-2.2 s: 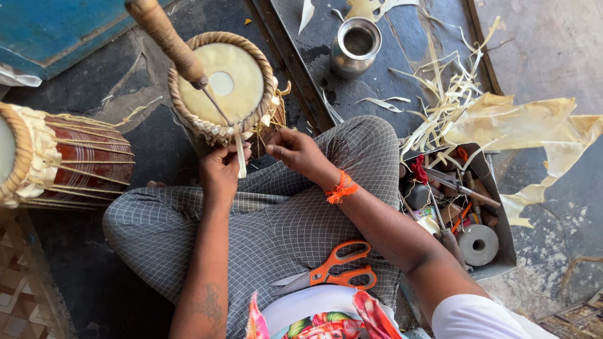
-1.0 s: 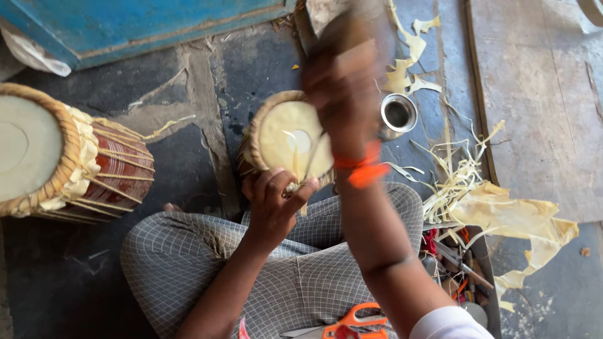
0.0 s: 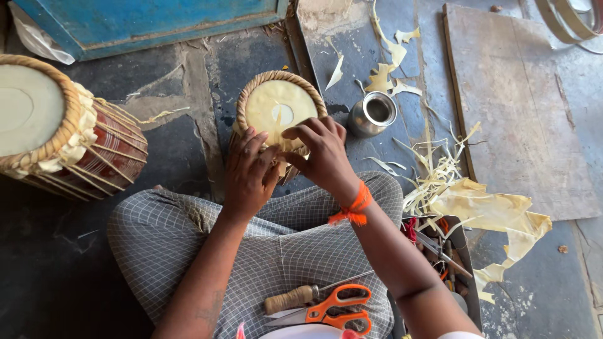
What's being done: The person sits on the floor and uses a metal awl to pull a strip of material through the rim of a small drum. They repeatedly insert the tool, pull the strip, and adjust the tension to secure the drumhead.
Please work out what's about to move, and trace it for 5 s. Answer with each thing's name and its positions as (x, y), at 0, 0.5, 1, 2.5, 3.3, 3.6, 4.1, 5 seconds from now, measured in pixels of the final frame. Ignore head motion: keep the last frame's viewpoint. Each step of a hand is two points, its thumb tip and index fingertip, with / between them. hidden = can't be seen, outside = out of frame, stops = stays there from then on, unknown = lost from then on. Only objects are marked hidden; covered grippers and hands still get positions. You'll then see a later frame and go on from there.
metal awl with wooden handle: (300, 297) (300, 297) (300, 297) (316, 304) (364, 104) (346, 93) (302, 63) (370, 139)
small drum with braided rim: (281, 118) (279, 120) (280, 118) (291, 137) (280, 129) (283, 128) (282, 127) (285, 135)
pale rawhide lacing strip: (307, 140) (320, 117) (318, 141) hidden (302, 107) (304, 103) (283, 112) (283, 112)
left hand: (282, 162)/(277, 146) (282, 162)/(278, 145) (288, 162)/(274, 152) (296, 149)/(277, 139) (293, 143)/(282, 138) (296, 143)/(285, 138) (295, 138)/(281, 131) (287, 130)/(270, 118)
right hand: (285, 158)/(290, 137) (307, 121)/(314, 117) (288, 139)/(288, 137) (305, 324)/(298, 304) (454, 80)/(416, 84) (425, 74)/(392, 83) (352, 95)/(353, 77) (425, 175)/(380, 158)

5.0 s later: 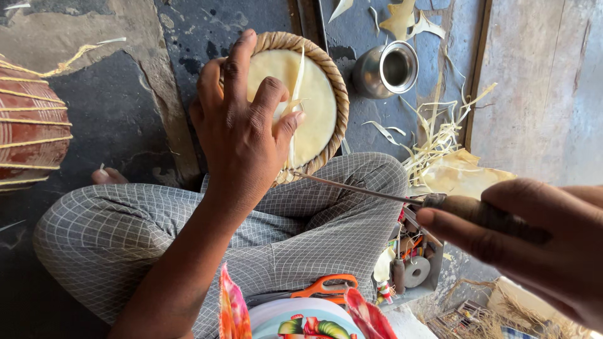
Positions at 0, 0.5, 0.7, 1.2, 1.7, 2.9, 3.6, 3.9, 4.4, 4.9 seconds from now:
metal awl with wooden handle: (443, 204) (439, 204) (452, 229) (493, 270) (467, 220) (443, 220) (437, 224) (434, 225) (429, 228) (413, 218)
small drum with braided rim: (287, 105) (292, 106) (291, 120) (291, 120) (294, 123) (296, 130) (296, 132) (295, 127) (296, 126) (302, 132)
left hand: (300, 118)/(278, 99) (317, 134)/(295, 102) (325, 163)/(305, 122) (313, 174)/(289, 116) (310, 154)/(282, 94) (305, 135)/(288, 87) (304, 134)/(286, 88) (301, 128)/(281, 84) (303, 126)/(287, 82) (307, 125)/(294, 81)
right hand: (484, 246)/(434, 209) (466, 245)/(424, 205) (462, 258)/(421, 216) (475, 266)/(442, 227) (489, 236)/(428, 201) (488, 240)/(451, 215) (474, 245)/(436, 208) (479, 243)/(439, 203) (468, 254)/(436, 216) (429, 238)/(418, 217)

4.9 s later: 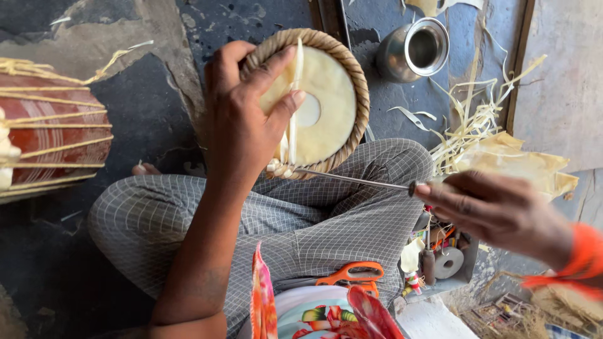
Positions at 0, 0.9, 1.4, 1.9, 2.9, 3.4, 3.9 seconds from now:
metal awl with wooden handle: (415, 189) (358, 224) (344, 237) (331, 242) (345, 269) (345, 269) (320, 230)
small drum with braided rim: (301, 104) (299, 95) (295, 91) (292, 88) (301, 111) (302, 109) (295, 106)
pale rawhide lacing strip: hidden hidden hidden hidden (303, 174) (302, 173) (277, 148)
left hand: (304, 96)/(287, 51) (298, 85)/(277, 43) (295, 85)/(274, 43) (288, 77)/(269, 39) (302, 176)/(298, 165) (320, 197)/(308, 199) (283, 138)/(267, 147)
right hand: (437, 211)/(420, 188) (354, 250)/(364, 215) (344, 263)/(347, 224) (335, 264)/(327, 228) (314, 201)/(309, 194) (324, 211)/(325, 205) (311, 261)/(308, 223)

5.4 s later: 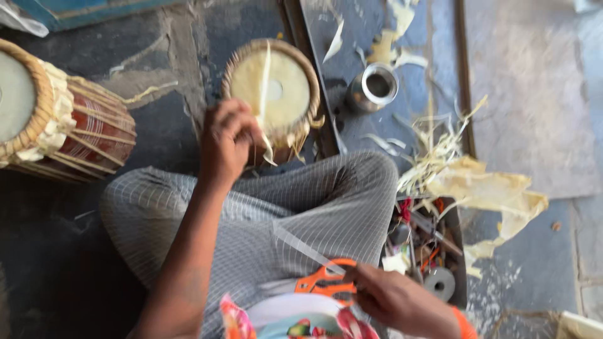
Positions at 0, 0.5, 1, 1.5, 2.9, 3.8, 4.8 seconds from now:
small drum with braided rim: (271, 96) (286, 100) (278, 94) (278, 91) (275, 94) (280, 107) (278, 104)
pale rawhide lacing strip: (268, 149) (282, 151) (274, 147) (270, 145) (293, 151) (283, 155) (283, 155)
left hand: (260, 129)/(253, 128) (290, 101)/(270, 96) (288, 90)/(283, 82) (287, 88)/(281, 81) (280, 83)/(278, 75) (271, 44)/(277, 51) (251, 56)/(257, 43)
right hand: (355, 291)/(349, 271) (302, 158)/(285, 160) (285, 159)/(289, 175) (274, 146)/(264, 153) (275, 141)/(269, 137) (263, 193)/(258, 170) (315, 138)/(309, 126)

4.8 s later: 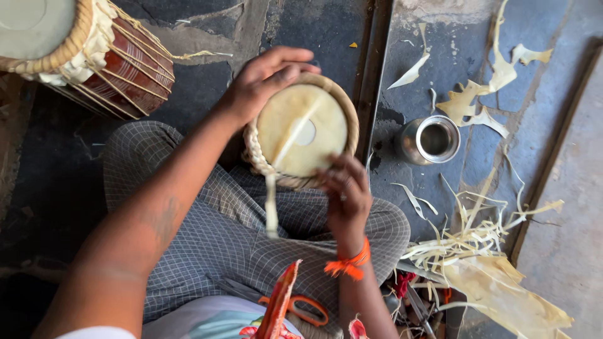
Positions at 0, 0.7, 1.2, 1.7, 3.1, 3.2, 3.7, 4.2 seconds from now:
metal awl with wooden handle: (301, 325) (288, 314) (335, 308) (392, 167) (357, 216) (352, 225) (338, 235) (336, 238)
small drum with braided rim: (301, 130) (281, 127) (285, 118) (298, 115) (296, 109) (295, 106) (292, 109) (294, 113)
left hand: (292, 71)/(309, 57) (275, 189)/(267, 126) (305, 140)/(279, 80) (310, 130)/(303, 78) (312, 106)/(293, 50) (312, 105)/(293, 49) (309, 105)/(291, 53) (298, 105)/(298, 73)
right hand: (324, 180)/(322, 168) (289, 333)/(288, 300) (361, 317)/(365, 288) (553, 203)/(457, 163) (369, 267)/(353, 210) (363, 269)/(354, 212) (346, 268)/(346, 229) (334, 274)/(332, 229)

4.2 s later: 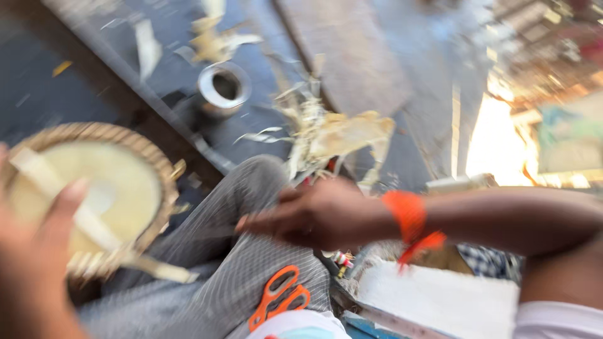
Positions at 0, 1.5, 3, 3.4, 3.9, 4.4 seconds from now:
metal awl with wooden handle: (254, 227) (265, 228) (249, 293) (249, 293) (233, 278) (215, 269)
small drum with braided rim: (89, 200) (84, 188) (111, 209) (111, 209) (92, 191) (86, 201)
pale rawhide lacing strip: (66, 202) (66, 202) (142, 245) (117, 250) (100, 237) (80, 220)
left hand: (81, 190)/(34, 168) (81, 175)/outside (144, 257)/(139, 246) (143, 261)/(138, 265) (104, 227)/(89, 244) (101, 219)/(89, 242)
right hand: (283, 244)/(245, 227) (291, 248)/(263, 226) (195, 253)/(177, 251) (184, 269)/(176, 263) (222, 275)/(218, 254) (212, 295)/(199, 282)

